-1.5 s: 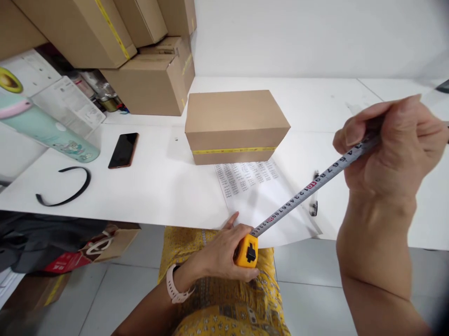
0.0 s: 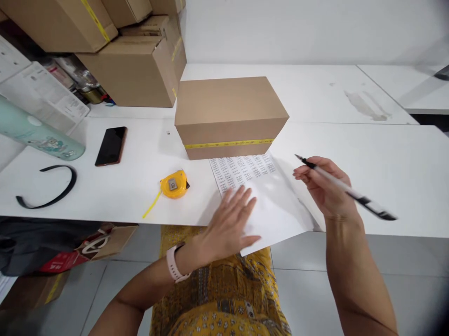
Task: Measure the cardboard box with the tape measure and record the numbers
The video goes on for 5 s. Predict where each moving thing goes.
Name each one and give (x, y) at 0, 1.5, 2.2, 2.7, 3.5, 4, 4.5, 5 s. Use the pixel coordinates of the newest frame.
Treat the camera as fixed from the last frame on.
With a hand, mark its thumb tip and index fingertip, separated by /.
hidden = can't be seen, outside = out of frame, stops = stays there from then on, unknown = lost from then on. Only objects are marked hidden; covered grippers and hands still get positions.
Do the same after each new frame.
black and clear pen: (345, 189) (276, 173) (274, 176) (276, 174) stops
left hand: (255, 234)/(253, 196) (244, 236)/(253, 205) stops
right hand: (307, 170)/(306, 165) (246, 175)/(252, 181) (245, 176)/(251, 183) (246, 175)/(253, 182) stops

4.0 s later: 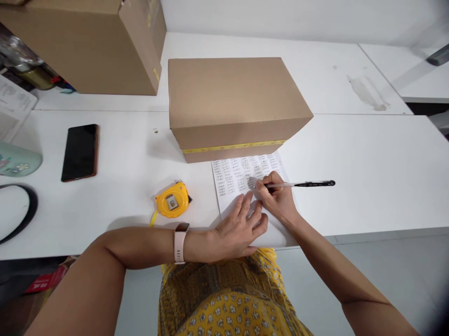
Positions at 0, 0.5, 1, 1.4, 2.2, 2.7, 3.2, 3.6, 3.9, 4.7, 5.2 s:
yellow tape measure: (173, 200) (173, 200) (173, 200) (173, 200) (173, 200) (173, 200) (173, 200) (173, 200) (173, 200) (235, 261) (194, 185)
black and clear pen: (297, 185) (297, 185) (297, 184) (297, 183) (298, 183) (299, 182) (300, 182) (302, 183) (288, 182) stops
left hand: (256, 248)/(264, 215) (257, 248)/(264, 215) (256, 248)/(264, 215) (257, 248)/(264, 215) (258, 248)/(264, 215) (257, 248)/(264, 215) (257, 248)/(264, 215) (255, 246)/(263, 214) (257, 251)/(262, 214) (241, 276)/(230, 228) (202, 182)/(188, 145)
right hand: (257, 182)/(265, 190) (257, 182)/(266, 189) (258, 182)/(266, 189) (259, 183)/(266, 189) (259, 183)/(267, 189) (260, 182)/(268, 188) (261, 180)/(270, 187) (302, 168)/(295, 162) (305, 176)/(299, 156) (268, 240)/(251, 238) (372, 142)/(341, 172)

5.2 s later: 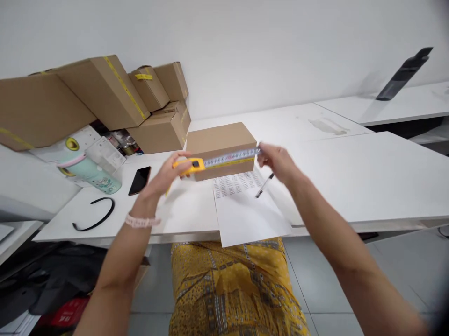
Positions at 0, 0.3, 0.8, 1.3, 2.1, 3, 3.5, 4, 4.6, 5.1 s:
yellow tape measure: (191, 166) (159, 144) (173, 145) (173, 145) (173, 144) (232, 183) (235, 176) (225, 178) (182, 173) (194, 174)
left hand: (193, 164)/(192, 158) (162, 133)/(164, 141) (176, 135)/(178, 142) (176, 134)/(178, 143) (177, 134)/(178, 143) (230, 168)/(234, 174) (229, 154)/(237, 166) (230, 169)/(228, 169) (182, 166)/(182, 164) (199, 172)/(196, 162)
right hand: (256, 143)/(263, 161) (263, 120)/(268, 127) (242, 130)/(243, 138) (243, 131)/(241, 137) (242, 132)/(245, 137) (216, 119)/(221, 125) (218, 127)/(223, 128) unknown

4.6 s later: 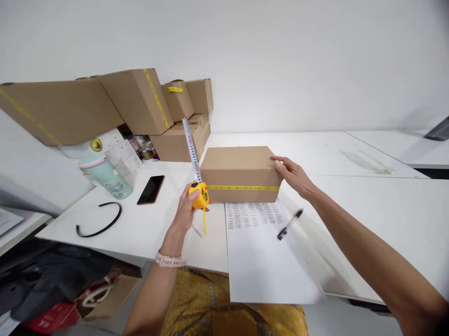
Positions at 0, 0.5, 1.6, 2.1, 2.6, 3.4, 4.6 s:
cardboard box with yellow tape stripe: (241, 174) (246, 166) (245, 166) (244, 166) (245, 167) (242, 180) (248, 171)
yellow tape measure: (199, 195) (216, 206) (255, 249) (252, 216) (253, 215) (241, 251) (238, 287)
left hand: (201, 189)/(200, 184) (224, 207)/(219, 189) (266, 254)/(256, 235) (262, 215)/(251, 197) (262, 214)/(253, 196) (250, 265)/(241, 230) (246, 320)/(230, 245)
right hand: (275, 159)/(271, 159) (270, 142)/(263, 144) (267, 144)/(250, 140) (268, 144)/(251, 141) (268, 145)/(251, 141) (259, 163)/(256, 152) (260, 255)/(257, 251)

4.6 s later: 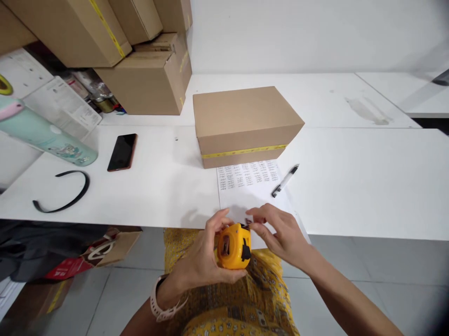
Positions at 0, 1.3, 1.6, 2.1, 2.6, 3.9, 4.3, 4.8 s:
yellow tape measure: (234, 246) (177, 186) stops
black and clear pen: (285, 181) (312, 190) (299, 181) stops
left hand: (241, 271)/(224, 209) (268, 225)/(264, 196) (267, 220)/(264, 197) stops
right hand: (258, 217)/(253, 213) (291, 171)/(279, 175) (260, 171)/(267, 176) (265, 177)/(272, 183) stops

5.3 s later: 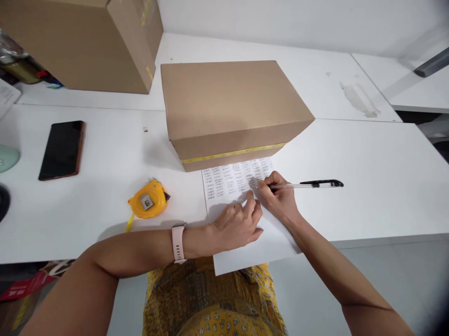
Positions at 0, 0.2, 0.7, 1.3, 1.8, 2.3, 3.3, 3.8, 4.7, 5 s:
yellow tape measure: (148, 200) (148, 200) (148, 200) (148, 200) (148, 200) (148, 200) (148, 200) (148, 200) (220, 228) (187, 187)
black and clear pen: (301, 186) (300, 187) (300, 186) (301, 185) (302, 185) (304, 183) (326, 184) (299, 194) stops
left hand: (259, 228)/(255, 203) (259, 228)/(255, 203) (259, 227)/(255, 203) (260, 228)/(254, 203) (260, 228)/(255, 202) (260, 228)/(255, 202) (259, 227)/(255, 202) (249, 223)/(250, 207) (228, 228)/(224, 185) (203, 193)/(195, 146)
right hand: (258, 183)/(269, 191) (258, 183)/(268, 190) (259, 182)/(268, 190) (260, 183)/(269, 191) (261, 182)/(270, 190) (261, 182)/(271, 189) (279, 171)/(286, 178) (305, 178)/(296, 160) (273, 206)/(237, 217) (297, 113)/(287, 151)

